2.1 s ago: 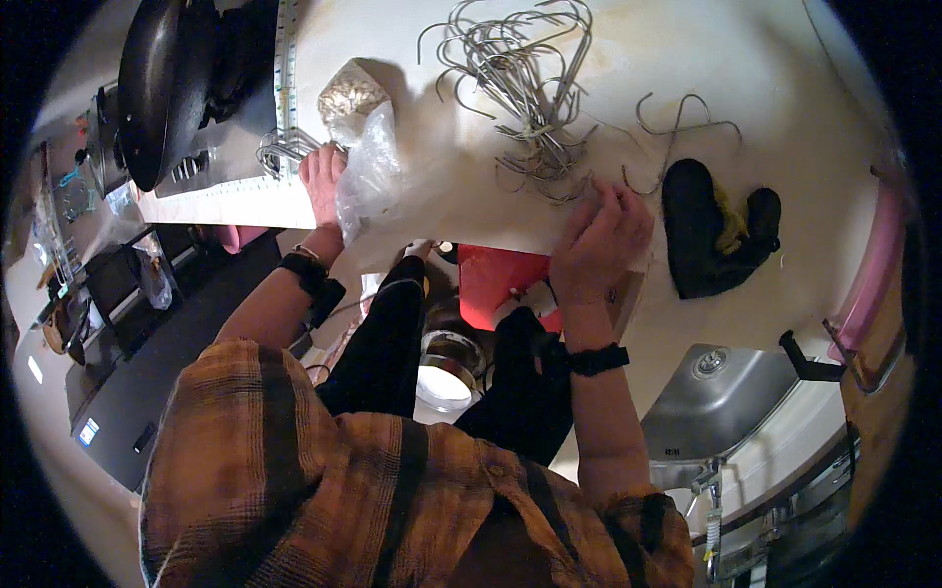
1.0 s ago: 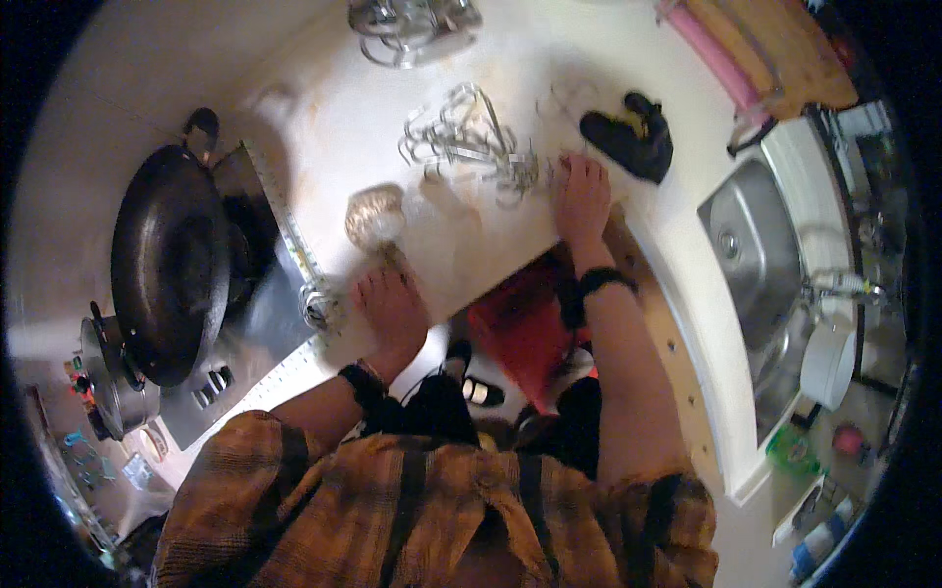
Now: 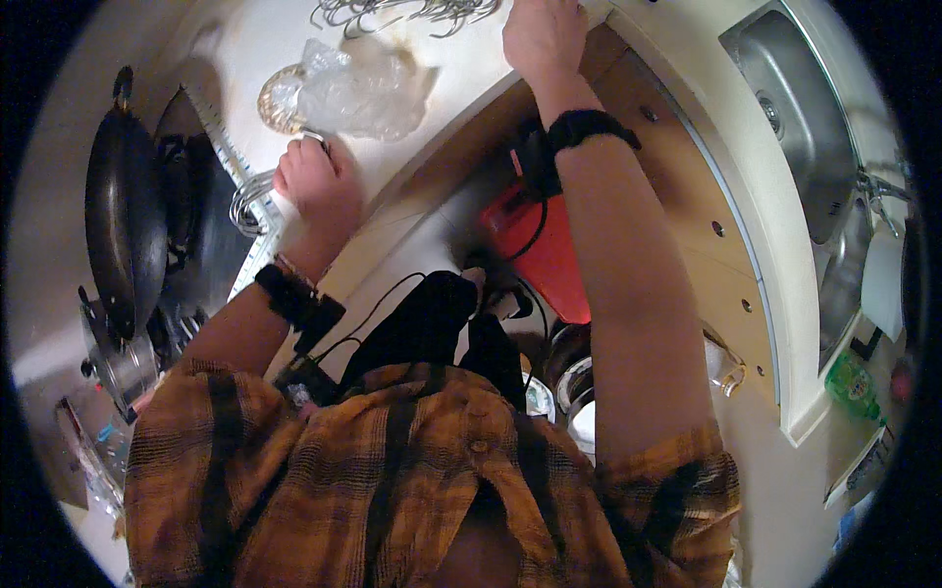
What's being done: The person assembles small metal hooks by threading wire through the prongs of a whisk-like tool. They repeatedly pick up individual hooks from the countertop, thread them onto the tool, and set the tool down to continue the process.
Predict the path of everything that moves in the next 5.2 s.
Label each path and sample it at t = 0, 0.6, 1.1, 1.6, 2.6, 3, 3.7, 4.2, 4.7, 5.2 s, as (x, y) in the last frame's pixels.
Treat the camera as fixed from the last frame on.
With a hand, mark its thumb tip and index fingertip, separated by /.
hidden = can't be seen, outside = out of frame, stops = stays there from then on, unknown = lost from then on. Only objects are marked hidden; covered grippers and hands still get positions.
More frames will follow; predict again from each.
red plastic stool: (542, 250) (542, 250) (542, 250) (542, 250) (542, 250) (581, 238) (571, 228) stops
left hand: (335, 144)/(322, 151) (339, 138)/(328, 140) (341, 139)/(329, 139) (335, 139)/(324, 140) (326, 137)/(316, 139) (326, 143)/(316, 144) (341, 156)/(325, 159) (346, 161)/(325, 153) stops
right hand: outside (514, 13)/outside (522, 12)/outside (586, 265)/(591, 266) (590, 258)/(596, 262) (525, 204)/(541, 183) (534, 238)/(549, 211) stops

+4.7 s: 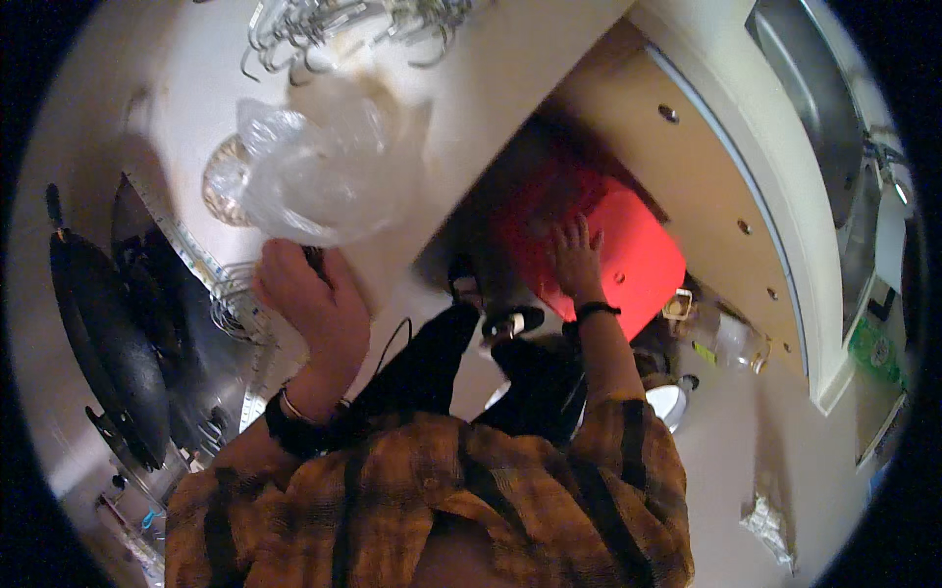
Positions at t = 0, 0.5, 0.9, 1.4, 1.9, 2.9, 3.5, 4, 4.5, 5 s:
aligned bundle of metal hooks: (244, 288) (246, 288) (248, 289) (248, 287) (243, 289) (255, 290) (256, 282) (247, 285) (231, 315) (130, 378)
clear plastic bag of grains: (316, 165) (316, 165) (316, 165) (316, 165) (316, 165) (316, 165) (316, 165) (316, 165) (257, 250) (229, 466)
red plastic stool: (598, 253) (596, 250) (596, 254) (600, 251) (606, 267) (576, 250) (487, 267) (487, 267) (487, 267) hidden
left hand: (334, 248)/(309, 241) (338, 249)/(315, 246) (334, 242)/(317, 245) (335, 235)/(322, 241) (317, 235)/(290, 234) (344, 264)/(315, 250) (343, 246)/(324, 246) (343, 236)/(326, 240) (271, 267)/(274, 272) (136, 445)/(153, 409)
right hand: (551, 251)/(559, 224) (553, 252)/(560, 226) (549, 251)/(559, 224) (591, 196)/(616, 178) (584, 211)/(625, 195) (596, 252)/(602, 225) (569, 188)/(575, 178) (497, 132)/(500, 109) (332, 163)/(320, 137) (275, 135)/(269, 130)

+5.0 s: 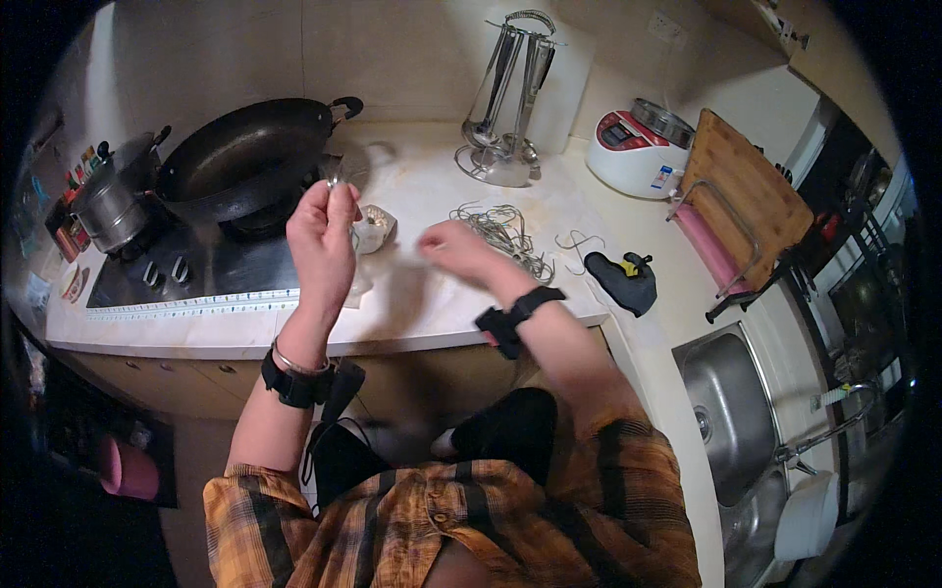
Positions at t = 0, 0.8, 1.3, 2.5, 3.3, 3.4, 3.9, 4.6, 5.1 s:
aligned bundle of metal hooks: (336, 188) (431, 256) (428, 269) stops
tangled pile of metal hooks: (505, 240) (505, 240) (498, 244) (506, 271) stops
left hand: (349, 187)/(359, 203) (464, 293)/(468, 286) (457, 316)/(457, 299) (504, 293)/(502, 289) stops
right hand: (428, 248)/(425, 245) (529, 255)/(531, 251) (526, 259)/(529, 257) (517, 285)/(525, 287) (514, 289)/(518, 286) stops

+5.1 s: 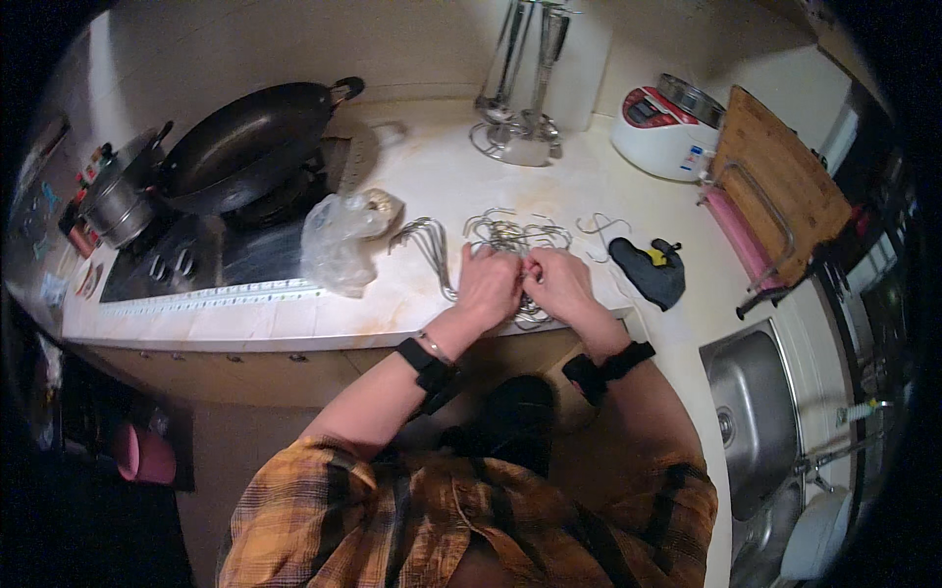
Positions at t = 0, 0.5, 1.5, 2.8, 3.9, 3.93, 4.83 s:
aligned bundle of metal hooks: (433, 253) (433, 253) (433, 253) (433, 253) (426, 274) (426, 274) (491, 308)
tangled pile of metal hooks: (520, 257) (517, 258) (515, 253) (511, 246) (527, 237) stops
left hand: (513, 281)/(513, 272) (517, 277)/(513, 274) (515, 269)/(511, 268) (493, 285)/(494, 273) (465, 323)/(468, 314) (467, 324)/(469, 315) (502, 318)/(483, 342)
right hand: (528, 273)/(533, 270) (540, 250)/(545, 262) (533, 266)/(536, 265) (522, 295)/(526, 270) (488, 337)/(488, 289) (488, 337)/(488, 290) (488, 319)/(493, 291)

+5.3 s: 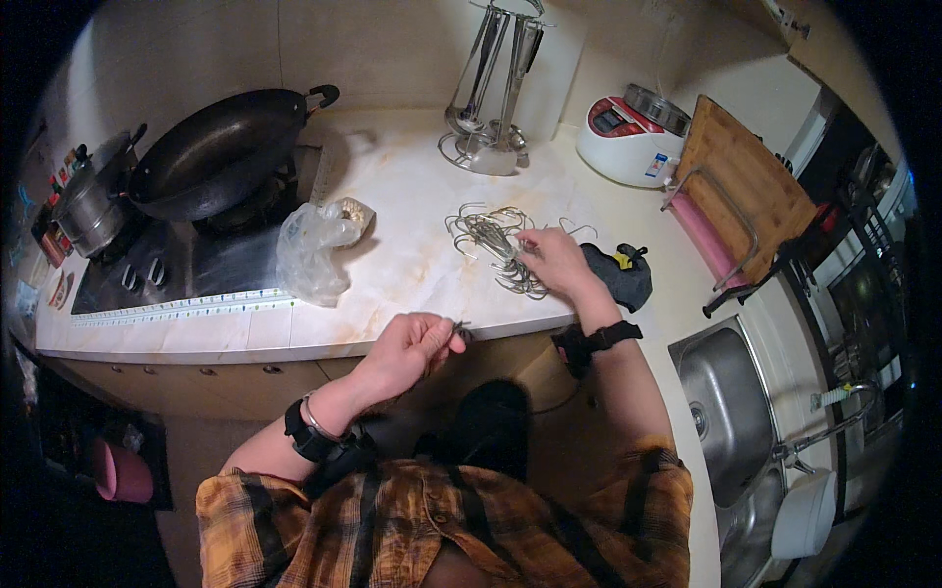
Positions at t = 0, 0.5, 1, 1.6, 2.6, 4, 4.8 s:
aligned bundle of metal hooks: (446, 337) (418, 373) (425, 374) (420, 372) (419, 370) (406, 333) (413, 341)
single metal S-hook: hidden hidden (516, 260) (537, 251) (497, 204) (444, 308) (437, 326)
left hand: (452, 321)/(452, 355) (435, 329)/(430, 363) (444, 330)/(441, 364) (430, 324)/(432, 357) (428, 322)/(432, 353) (359, 275)/(367, 290) (369, 277)/(379, 292)
right hand: (524, 253)/(522, 243) (509, 248)/(511, 247) (525, 266)/(529, 263) (536, 228)/(538, 246) (535, 221)/(537, 226) (478, 310)/(476, 314) (482, 337)/(451, 324)

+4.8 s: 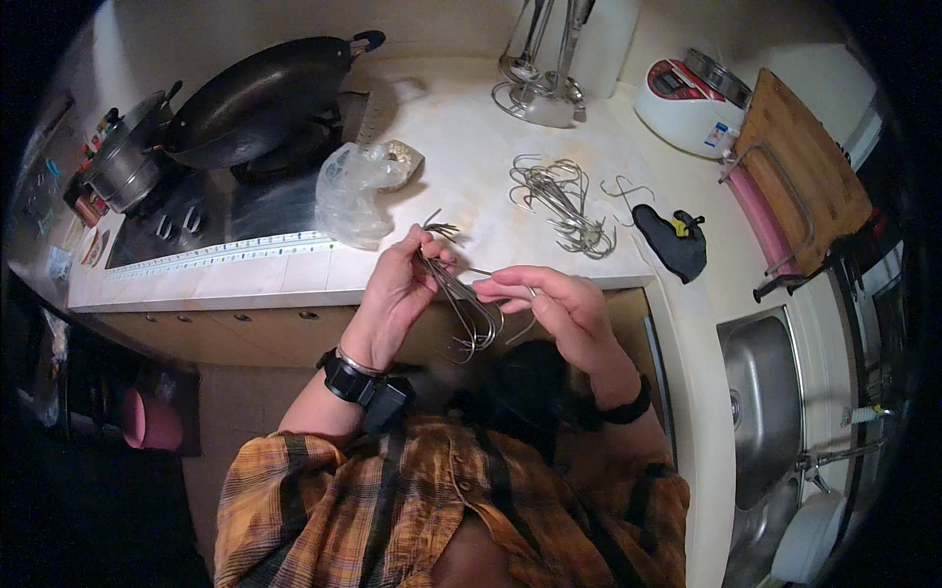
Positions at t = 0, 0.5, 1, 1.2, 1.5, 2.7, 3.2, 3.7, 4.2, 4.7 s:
aligned bundle of metal hooks: (456, 291) (462, 290) (460, 269) (457, 261) (453, 268) (446, 311) (448, 310) (452, 306) stops
single metal S-hook: (483, 275) (519, 260) (492, 267) (492, 252) (457, 278) hidden hidden hidden hidden hidden
single metal S-hook: hidden hidden hidden hidden hidden (596, 163) (588, 188) (533, 227) (504, 267) (486, 270)
left hand: (413, 222)/(424, 238) (430, 227)/(452, 246) (440, 241)/(473, 257) (433, 241)/(466, 257) (433, 239)/(459, 267) (434, 238)/(443, 274) (437, 241)/(445, 274) (424, 237)/(433, 263) (423, 228)/(435, 259) (427, 228)/(440, 260)
right hand: (531, 291)/(498, 274) (519, 270)/(521, 280) (456, 270)/(470, 273) (455, 265)/(462, 260) (456, 278)/(465, 271) (591, 169)/(589, 170) (598, 181)/(591, 184) (544, 201)/(547, 197) (509, 250)/(513, 244) (501, 232)/(505, 231)

